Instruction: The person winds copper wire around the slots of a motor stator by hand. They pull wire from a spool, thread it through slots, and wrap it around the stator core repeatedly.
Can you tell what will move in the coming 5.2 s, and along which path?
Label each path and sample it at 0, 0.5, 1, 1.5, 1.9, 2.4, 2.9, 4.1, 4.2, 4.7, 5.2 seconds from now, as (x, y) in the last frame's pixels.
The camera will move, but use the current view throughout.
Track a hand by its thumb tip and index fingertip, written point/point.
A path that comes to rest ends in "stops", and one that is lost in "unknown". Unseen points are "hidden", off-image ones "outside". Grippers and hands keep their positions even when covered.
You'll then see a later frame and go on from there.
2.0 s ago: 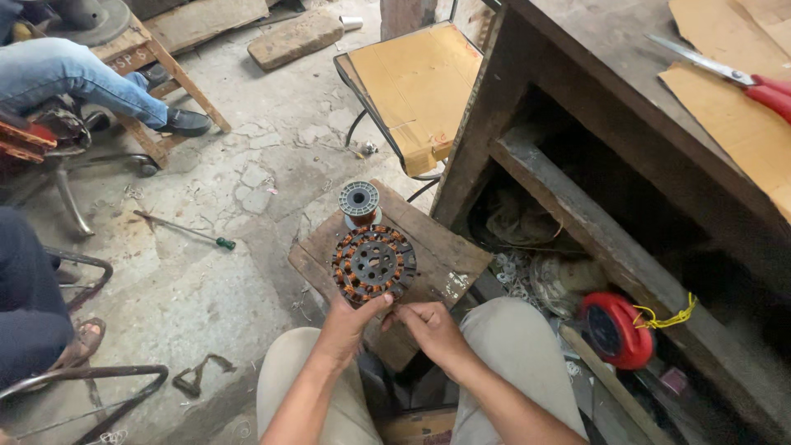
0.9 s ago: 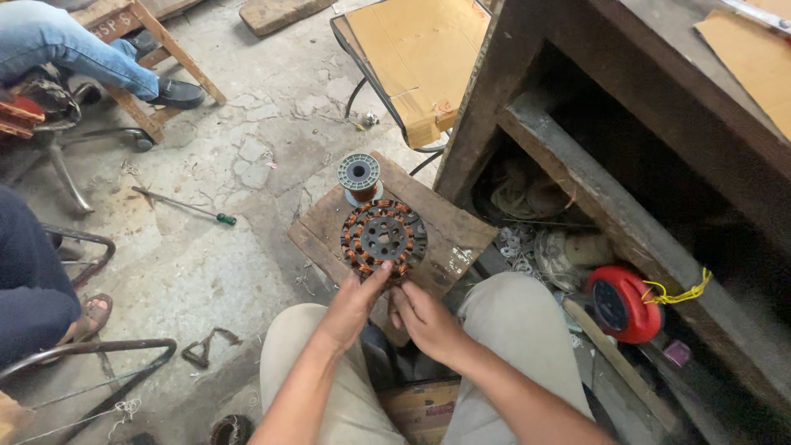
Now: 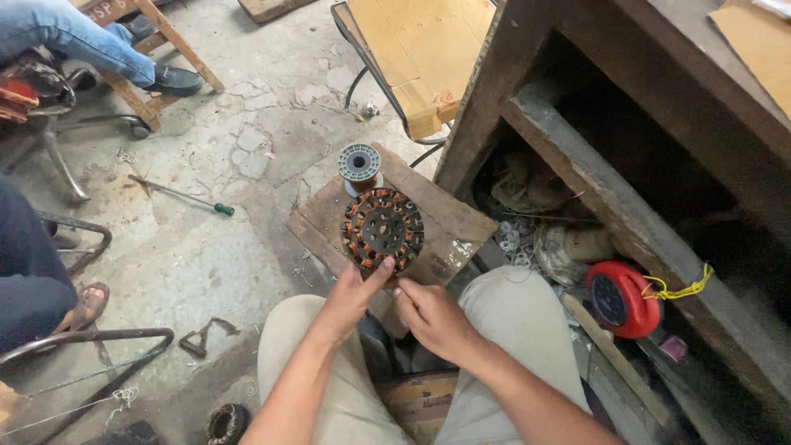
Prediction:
thin copper wire strand: (397, 281) (398, 280) (408, 264) (413, 264) (405, 262) (406, 266) (402, 272) (395, 277) (395, 275) (404, 266) (405, 270)
right hand: (397, 294)/(404, 303) (399, 289)/(400, 292) (411, 270)/(407, 278) (414, 266)/(419, 268) (408, 265)/(419, 272) (408, 269)/(411, 274) (401, 282)/(412, 291) (395, 287)/(403, 293) (396, 283)/(401, 288) (412, 270)/(402, 279) (408, 274)/(402, 288)

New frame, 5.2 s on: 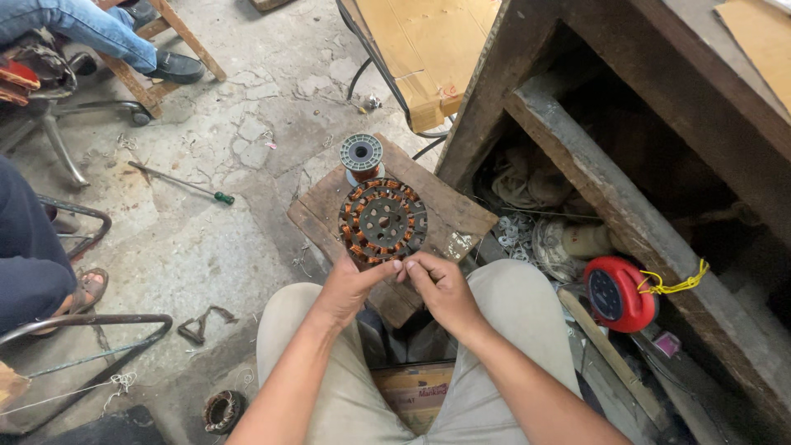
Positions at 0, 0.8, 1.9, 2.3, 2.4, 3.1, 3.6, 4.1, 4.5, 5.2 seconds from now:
round motor stator with copper coils: (382, 220) (375, 224) (383, 223) (380, 221) (380, 221) (383, 223) (379, 222) (349, 214) (301, 198) (227, 211)
thin copper wire strand: (405, 260) (403, 265) (410, 262) (398, 270) (396, 269) (400, 271) (413, 250) (410, 241) (386, 245) (501, 203)
left hand: (396, 265)/(394, 242) (387, 269)/(384, 232) (390, 259)/(391, 232) (390, 255)/(389, 231) (389, 255)/(388, 232) (394, 259)/(392, 239) (390, 259)/(393, 235) (371, 247)/(365, 223) (328, 224)/(313, 198) (256, 228)/(238, 208)
right hand: (409, 264)/(403, 278) (408, 270)/(408, 278) (406, 268)/(406, 276) (395, 279)/(403, 285) (395, 281)/(403, 285) (402, 276)/(395, 281) (426, 251)/(411, 261) (430, 243)/(404, 263) (425, 250)/(407, 263) (546, 195)/(537, 223)

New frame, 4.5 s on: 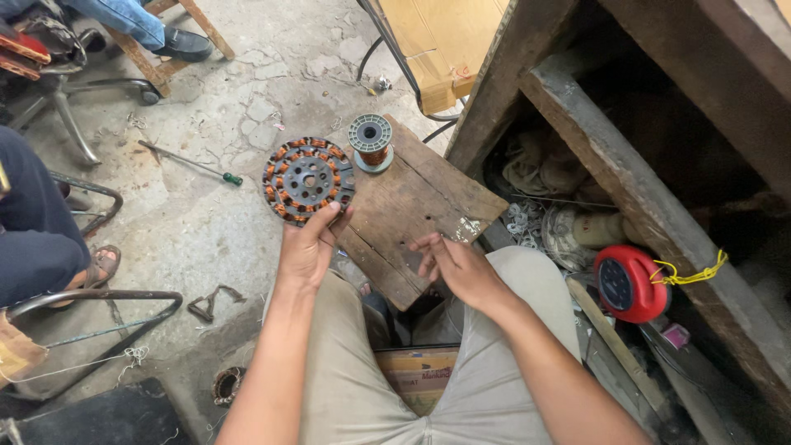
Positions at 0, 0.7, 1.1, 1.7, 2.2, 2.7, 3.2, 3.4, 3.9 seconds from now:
round motor stator with copper coils: (308, 180) (233, 193) (188, 211) (380, 211) (369, 210) (389, 212) stops
thin copper wire strand: (393, 230) (512, 190) (532, 196) (417, 238) (413, 238) (412, 251) (402, 257) (399, 259) (414, 237)
left hand: (334, 207)/(319, 180) (263, 210)/(245, 190) (225, 222)/(204, 204) (397, 243)/(389, 220) (389, 239)/(383, 222) (392, 237)/(396, 218) (391, 234)/(395, 231) (388, 234)/(392, 225) (391, 240)/(392, 221)
right hand: (432, 235)/(414, 249) (559, 182)/(548, 211) (575, 180)/(563, 201) (418, 252)/(424, 230) (413, 244)/(421, 245) (407, 257)/(404, 264) (399, 268)/(399, 273) (401, 268)/(399, 273) (423, 238)/(409, 253)

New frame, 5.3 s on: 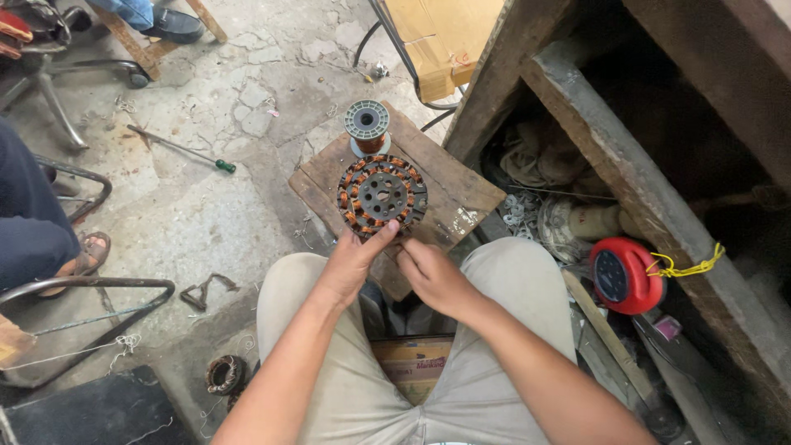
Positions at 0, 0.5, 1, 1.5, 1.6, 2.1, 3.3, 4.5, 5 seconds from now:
round motor stator with copper coils: (382, 197) (373, 192) (382, 198) (370, 193) (367, 192) (368, 193) (386, 197) (366, 195) (370, 196)
thin copper wire strand: (402, 244) (398, 243) (410, 230) (414, 218) (412, 224) (403, 234) (402, 246) (405, 234) (405, 234)
left hand: (391, 226)/(391, 204) (390, 222)/(390, 213) (394, 228)/(391, 209) (389, 232)/(378, 203) (385, 229)/(375, 202) (384, 229)/(379, 206) (398, 229)/(397, 214) (386, 230)/(377, 204) (387, 231)/(381, 208)
right hand: (399, 256)/(402, 258) (399, 253)/(402, 263) (415, 234)/(401, 249) (425, 221)/(410, 235) (417, 228)/(409, 244) (405, 243)/(406, 254) (399, 261)/(406, 266) (411, 241)/(414, 257) (408, 242)/(412, 259)

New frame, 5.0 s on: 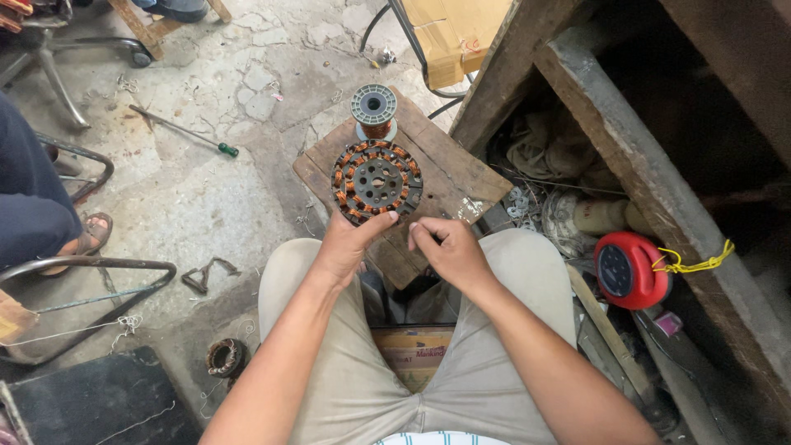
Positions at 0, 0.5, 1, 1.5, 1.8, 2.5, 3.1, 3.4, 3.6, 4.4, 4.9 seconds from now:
round motor stator with copper coils: (376, 182) (380, 185) (399, 184) (391, 178) (386, 176) (394, 189) (379, 183) (372, 180) (382, 182) stops
left hand: (392, 217)/(386, 194) (394, 217)/(390, 195) (401, 210)/(406, 196) (396, 205)/(401, 196) (394, 205)/(395, 194) (402, 213)/(409, 206) (394, 216)/(386, 189) (388, 210)/(383, 188) (393, 213)/(392, 191) (398, 209)/(398, 201) (405, 226)/(399, 202)
right hand: (413, 229)/(416, 247) (413, 229)/(415, 246) (405, 237)/(407, 252) (407, 238)/(406, 246) (423, 225)/(402, 233) (430, 217)/(406, 225) (431, 212)/(423, 230) (413, 232)/(412, 243) (411, 234)/(409, 240) (406, 237)/(396, 247) (428, 212)/(421, 226)

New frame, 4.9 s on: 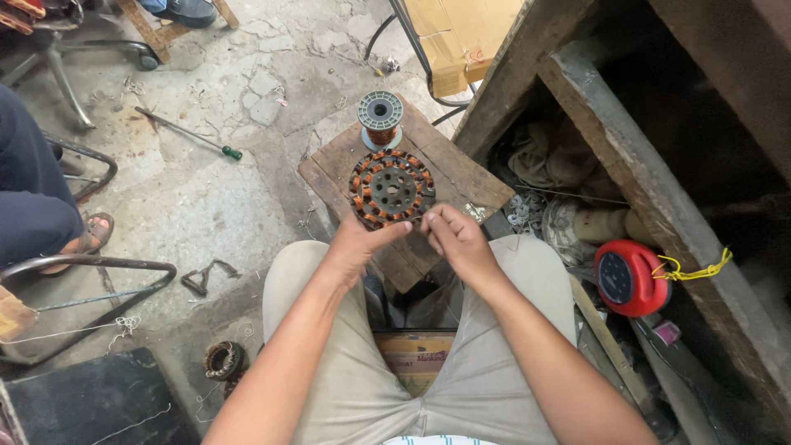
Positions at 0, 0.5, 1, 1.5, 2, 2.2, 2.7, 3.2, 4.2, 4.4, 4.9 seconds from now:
round motor stator with copper coils: (391, 189) (379, 186) (395, 194) (390, 191) (397, 194) (390, 192) (372, 187) (376, 187) (395, 191) stops
thin copper wire strand: (423, 215) (414, 221) (405, 239) (408, 237) (425, 212) (421, 210) (408, 223) (408, 226) (404, 239) (408, 235) (421, 215)
left hand: (407, 230)/(402, 206) (394, 218)/(387, 196) (405, 222)/(407, 206) (402, 219)/(404, 215) (404, 223)/(406, 207) (404, 226)/(402, 205) (387, 212)/(382, 192) (390, 213)/(386, 196) (399, 215)/(407, 212) (398, 213)/(405, 212) (406, 225)/(404, 209)
right hand: (430, 216)/(423, 231) (417, 226)/(422, 236) (404, 253)/(401, 247) (409, 243)/(403, 250) (446, 204)/(436, 220) (443, 206)/(432, 219) (412, 232)/(413, 242) (411, 237)/(414, 243) (403, 250)/(409, 254) (408, 243)/(398, 245) (434, 212)/(422, 226)

